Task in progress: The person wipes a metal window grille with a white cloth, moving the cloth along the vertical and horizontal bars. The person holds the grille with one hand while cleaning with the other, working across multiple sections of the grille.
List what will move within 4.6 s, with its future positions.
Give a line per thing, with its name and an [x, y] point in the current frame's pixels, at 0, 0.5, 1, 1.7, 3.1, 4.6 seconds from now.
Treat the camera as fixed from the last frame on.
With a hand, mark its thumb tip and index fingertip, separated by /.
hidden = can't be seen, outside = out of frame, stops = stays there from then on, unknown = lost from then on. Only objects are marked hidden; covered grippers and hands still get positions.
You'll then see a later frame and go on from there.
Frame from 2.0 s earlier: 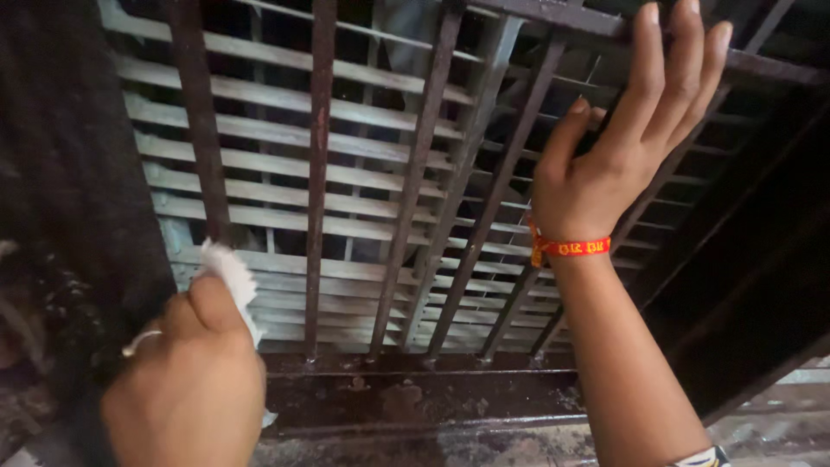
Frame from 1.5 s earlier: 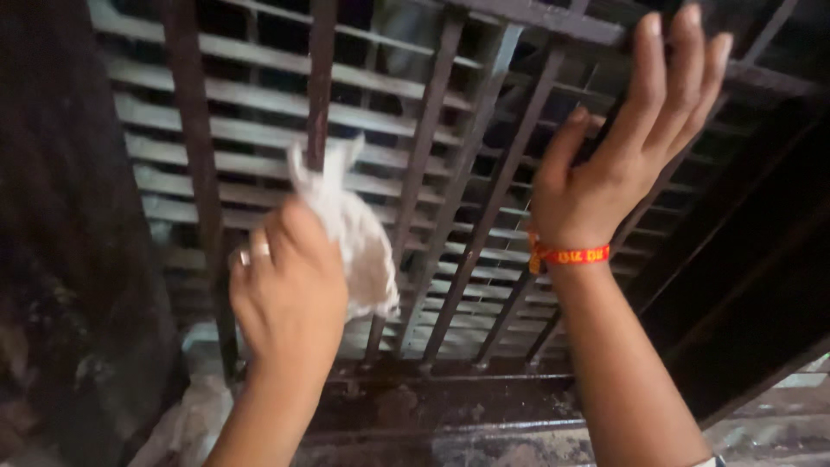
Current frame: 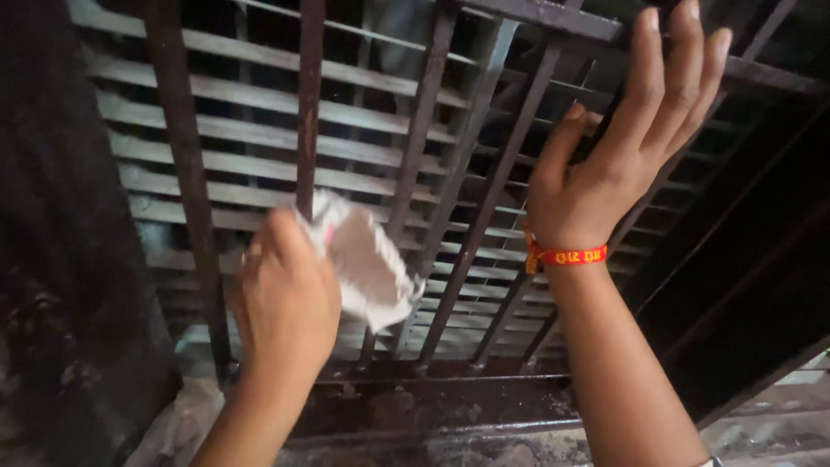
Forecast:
white cloth: [363, 259] [335, 373] [437, 99] [461, 214] [560, 241] [649, 229]
left hand: [316, 249]/[291, 220] [324, 378]/[309, 341] [346, 74]/outside [316, 87]/[276, 9] [322, 89]/[267, 5] [285, 110]/[263, 5]
right hand: [587, 114]/[644, 24] [474, 322]/[501, 271] [381, 52]/[405, 13] [471, 216]/[509, 169] [550, 259]/[563, 240] [608, 260]/[602, 240]

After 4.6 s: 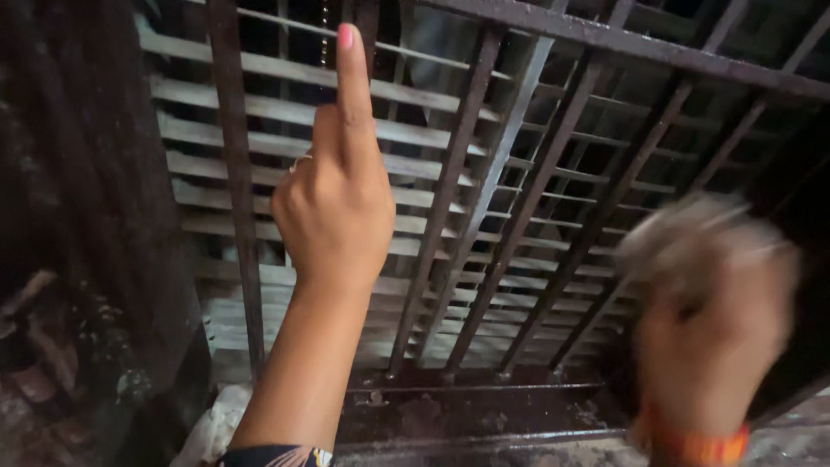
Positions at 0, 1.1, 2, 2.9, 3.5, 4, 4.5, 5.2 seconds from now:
white cloth: [694, 240] [612, 293] [607, 357] [501, 360] [469, 285] [432, 135] [399, 339] [373, 369]
left hand: [335, 126]/[332, 30] [359, 119]/[325, 52] [365, 120]/[328, 51] [368, 122]/[329, 52] [368, 120]/[326, 45] [365, 117]/[324, 47] [356, 125]/[348, 106] [345, 134]/[368, 138]
right hand: [650, 270]/[645, 250] [610, 307]/[611, 276] [612, 372]/[587, 336] [524, 366]/[525, 305] [466, 301]/[492, 271] [454, 163]/[498, 101] [429, 352]/[437, 292] [406, 367]/[418, 313]

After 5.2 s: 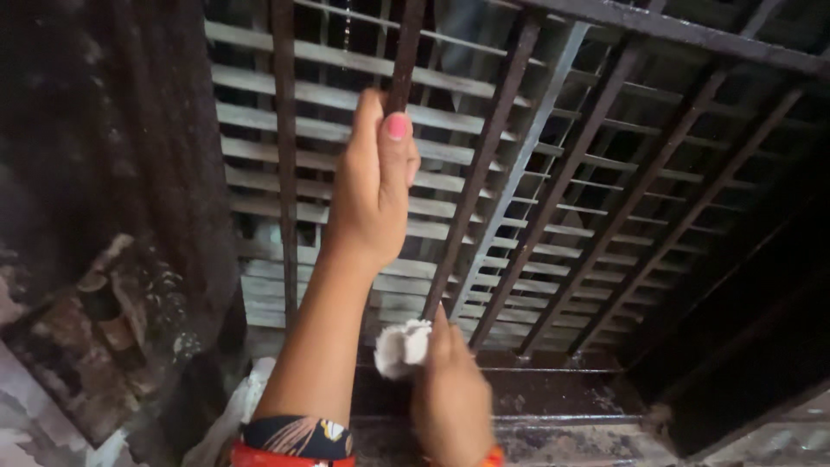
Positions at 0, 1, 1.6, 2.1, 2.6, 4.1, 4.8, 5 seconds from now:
white cloth: [403, 348] [521, 208] [409, 331] [474, 169] [535, 176] [551, 252] [494, 331] [535, 169]
left hand: [393, 119]/[410, 125] [386, 137]/[385, 100] [385, 138]/[382, 116] [383, 140]/[379, 119] [382, 136]/[380, 117] [388, 137]/[381, 123] [387, 136]/[379, 127] [386, 138]/[382, 130]
right hand: [434, 348]/[447, 296] [514, 268]/[540, 204] [418, 331]/[427, 310] [466, 182]/[491, 168] [499, 217]/[545, 170] [545, 292]/[602, 236] [494, 342]/[515, 317] [520, 216]/[564, 168]

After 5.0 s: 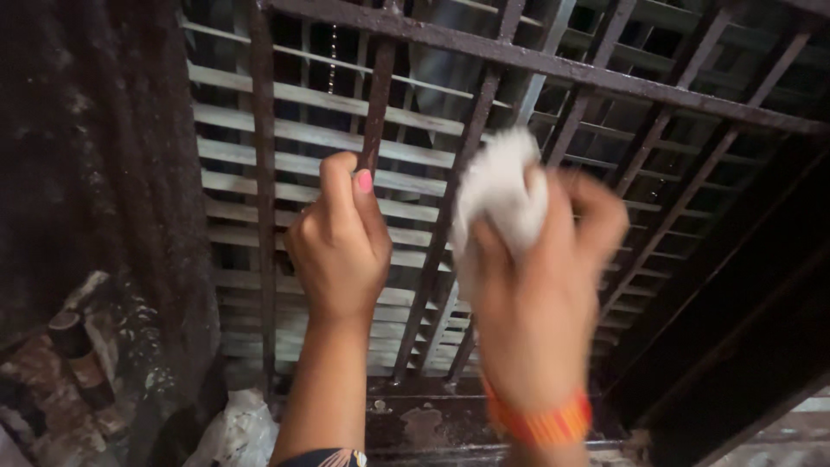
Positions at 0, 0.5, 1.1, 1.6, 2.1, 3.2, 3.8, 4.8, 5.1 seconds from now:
white cloth: [499, 201] [406, 323] [429, 230] [604, 199] [461, 329] [540, 323] [522, 324] [454, 367] [465, 136]
right hand: [487, 244]/[525, 200] [399, 344]/[417, 330] [422, 240]/[453, 207] [558, 231]/[595, 190] [463, 324]/[485, 317] [535, 322]/[566, 321] [523, 322]/[547, 311] [461, 364]/[483, 352] [467, 178]/[499, 157]

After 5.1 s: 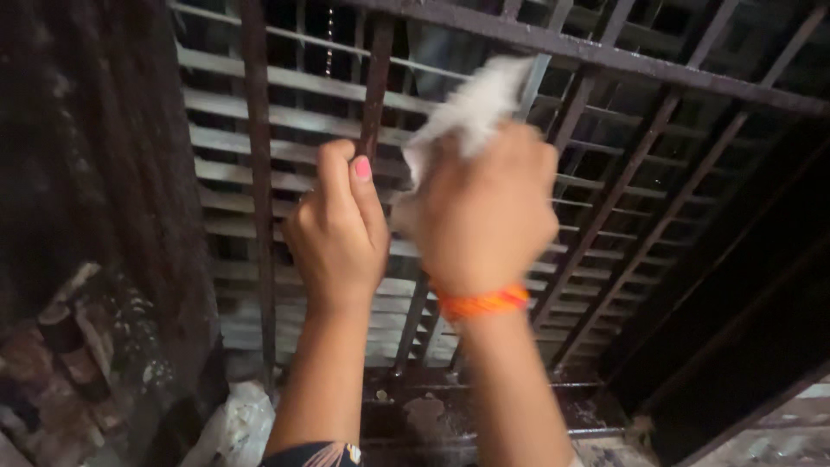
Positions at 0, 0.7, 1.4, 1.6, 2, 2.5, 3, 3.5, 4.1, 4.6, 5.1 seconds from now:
white cloth: [467, 119] [438, 247] [444, 186] [441, 165] [447, 226] [407, 324] [509, 82] [413, 251] [362, 301] [402, 59] [366, 307]
left hand: [361, 157]/[357, 150] [357, 161]/[342, 143] [466, 237]/[419, 179] [463, 237]/[424, 190] [469, 223]/[432, 180] [418, 343]/[391, 314] [489, 133]/[456, 91] [359, 307]/[358, 264] [353, 336]/[335, 334] [412, 75]/[374, 41] [365, 307]/[352, 302]
right hand: [469, 163]/[502, 140] [428, 259]/[460, 233] [407, 231]/[452, 178] [412, 203]/[477, 142] [505, 265]/[541, 203] [606, 164]/[704, 116] [602, 168]/[717, 107] [606, 176]/[708, 118] [607, 170]/[702, 121] [605, 179]/[705, 119] [610, 176]/[701, 126]

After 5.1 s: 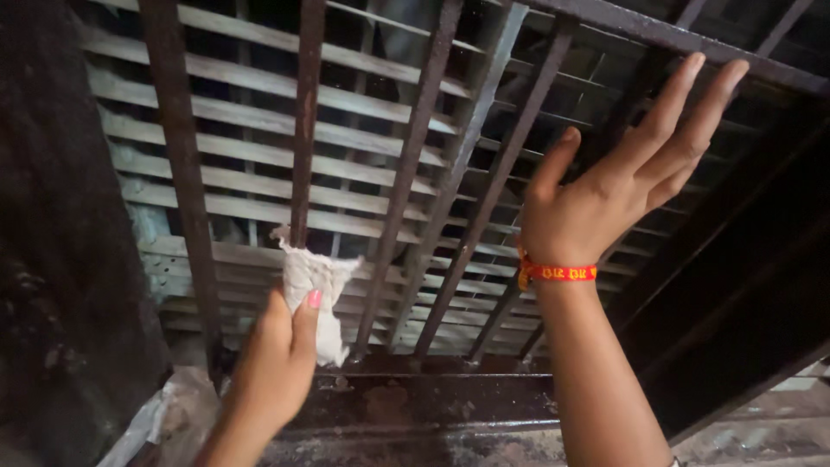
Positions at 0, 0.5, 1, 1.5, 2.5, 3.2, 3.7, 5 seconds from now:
white cloth: [318, 292] [315, 187] [332, 52] [313, 289] [314, 124] [343, 159] [319, 312] [226, 35]
left hand: [315, 292]/[305, 287] [322, 216]/[304, 196] [326, 113]/[286, 75] [315, 294]/[298, 272] [312, 208]/[281, 148] [338, 210]/[278, 137] [308, 316]/[288, 303] [187, 82]/[177, 16]
right hand: [583, 156]/[681, 98] [577, 143]/[685, 91] [581, 162]/[676, 98] [575, 164]/[674, 99] [574, 168]/[673, 103] [578, 167]/[676, 104] [573, 168]/[672, 103] [577, 168]/[660, 103]

